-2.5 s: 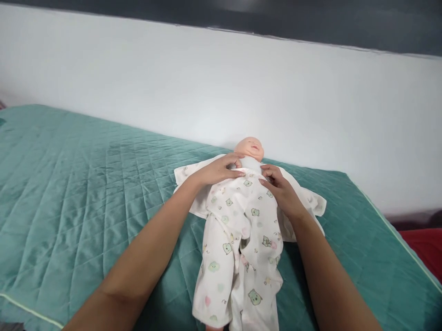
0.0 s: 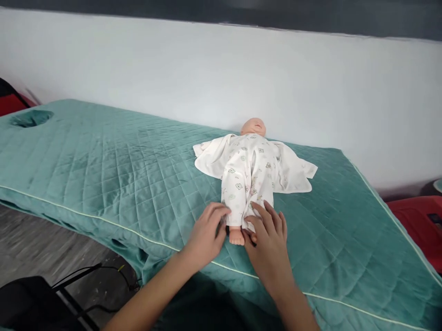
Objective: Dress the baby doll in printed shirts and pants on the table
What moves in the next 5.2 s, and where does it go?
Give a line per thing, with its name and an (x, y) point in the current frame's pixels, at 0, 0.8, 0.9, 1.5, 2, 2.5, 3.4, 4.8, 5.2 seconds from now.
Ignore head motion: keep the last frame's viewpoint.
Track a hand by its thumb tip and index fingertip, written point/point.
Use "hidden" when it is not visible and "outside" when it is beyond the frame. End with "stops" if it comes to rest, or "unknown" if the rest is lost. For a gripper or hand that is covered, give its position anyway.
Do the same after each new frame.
left hand: (222, 222)/(232, 213) (223, 229)/(230, 229) (218, 230)/(225, 229) (242, 246)/(251, 233) (248, 229)/(251, 225) (234, 242)/(241, 237) (214, 237)/(218, 235) (239, 180)/(242, 176) (237, 182)/(237, 179)
right hand: (249, 228)/(244, 223) (248, 227)/(241, 227) (247, 233)/(240, 232) (269, 244)/(268, 231) (264, 241)/(264, 242) (275, 253)/(274, 246) (249, 245)/(244, 241) (263, 190)/(257, 184) (265, 195)/(259, 194)

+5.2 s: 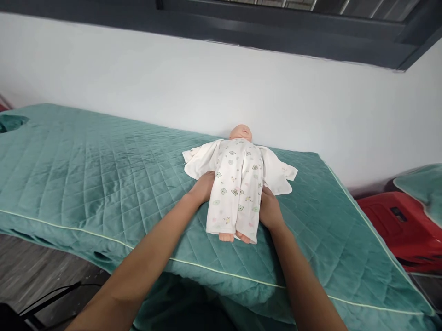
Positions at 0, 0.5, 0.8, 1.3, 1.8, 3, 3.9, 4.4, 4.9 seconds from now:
white printed baby pants: (237, 188) (232, 193) stops
white printed baby shirt: (270, 168) (270, 168) (263, 172) (261, 171) (242, 157) (236, 164) stops
left hand: (225, 186)/(225, 183) (213, 189)/(217, 191) (192, 173)/(194, 168) (193, 171)/(191, 170) (198, 159)/(197, 162) (239, 139)/(239, 142) (241, 139)/(242, 141) (240, 141)/(242, 142) (237, 144)/(242, 140)
right hand: (251, 197)/(246, 196) (251, 202)/(244, 200) (277, 191)/(275, 187) (288, 179)/(291, 184) (245, 188)/(244, 190) (246, 139)/(246, 146) (248, 140)/(244, 140) (243, 144)/(242, 142) (242, 145)/(244, 142)

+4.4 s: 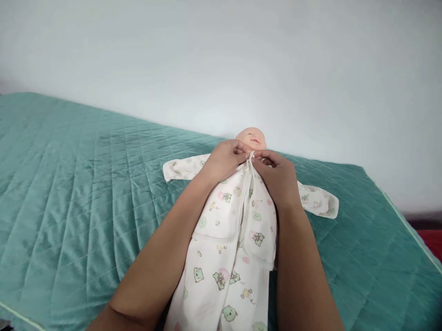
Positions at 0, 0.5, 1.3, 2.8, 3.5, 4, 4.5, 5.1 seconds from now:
left hand: (249, 154)/(251, 155) (243, 158)/(252, 152) (238, 161)/(252, 155) (245, 174)/(249, 173) (251, 172)/(249, 178) (247, 177)/(248, 179) (250, 174)/(252, 172) (241, 169)/(252, 157)
right hand: (253, 159)/(252, 155) (251, 160)/(255, 154) (259, 177)/(248, 165) (254, 181)/(257, 184) (256, 177)/(254, 174) (249, 182)/(251, 175) (247, 185)/(252, 173) (255, 176)/(258, 162)

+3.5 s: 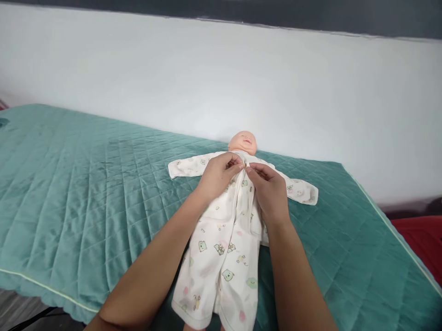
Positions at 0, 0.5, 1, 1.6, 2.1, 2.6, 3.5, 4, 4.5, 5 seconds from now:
left hand: (243, 164)/(242, 169) (240, 169)/(241, 170) (242, 166)/(244, 165) (235, 164)/(244, 154) (234, 165)/(244, 154) (234, 160)/(245, 156) (236, 160)/(246, 156) (226, 174)/(231, 171) (234, 189)/(236, 190) (237, 188)/(237, 191)
right hand: (247, 167)/(246, 166) (242, 172)/(244, 168) (240, 175)/(244, 166) (246, 169)/(249, 157) (243, 167)/(242, 159) (241, 165)/(240, 159) (244, 164)/(241, 155) (250, 166)/(249, 159) (234, 195)/(247, 197) (247, 200)/(249, 196)

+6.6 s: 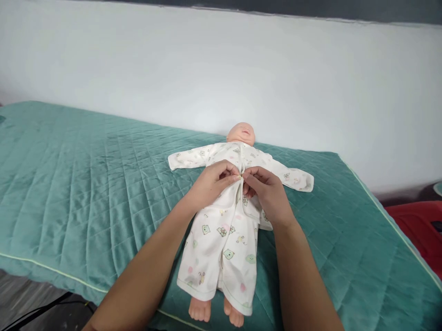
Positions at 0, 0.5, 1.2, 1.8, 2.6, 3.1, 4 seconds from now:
left hand: (240, 176)/(239, 179) (239, 176)/(236, 178) (235, 182)/(237, 179) (233, 183)/(238, 179) (230, 181)/(239, 172) (234, 179)/(242, 169) (230, 184)/(240, 177)

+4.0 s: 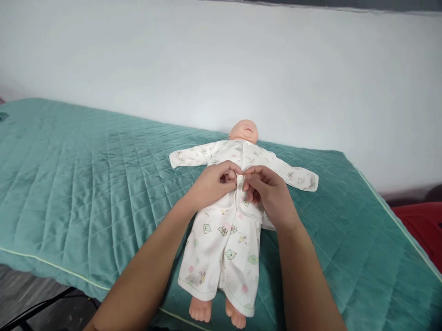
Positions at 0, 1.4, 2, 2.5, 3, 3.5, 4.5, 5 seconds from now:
left hand: (233, 183)/(242, 176) (177, 161)/(178, 149) (170, 148)/(171, 143) (171, 145)/(171, 138) (167, 155)/(166, 143) (188, 150)/(190, 147) (190, 177)/(193, 166) (188, 292)/(192, 264)
right hand: (245, 174)/(245, 175) (307, 179)/(307, 175) (309, 186)/(311, 174) (321, 189)/(328, 176) (322, 190)/(331, 180) (283, 178)/(292, 168) (286, 191)/(290, 177) (257, 303)/(264, 273)

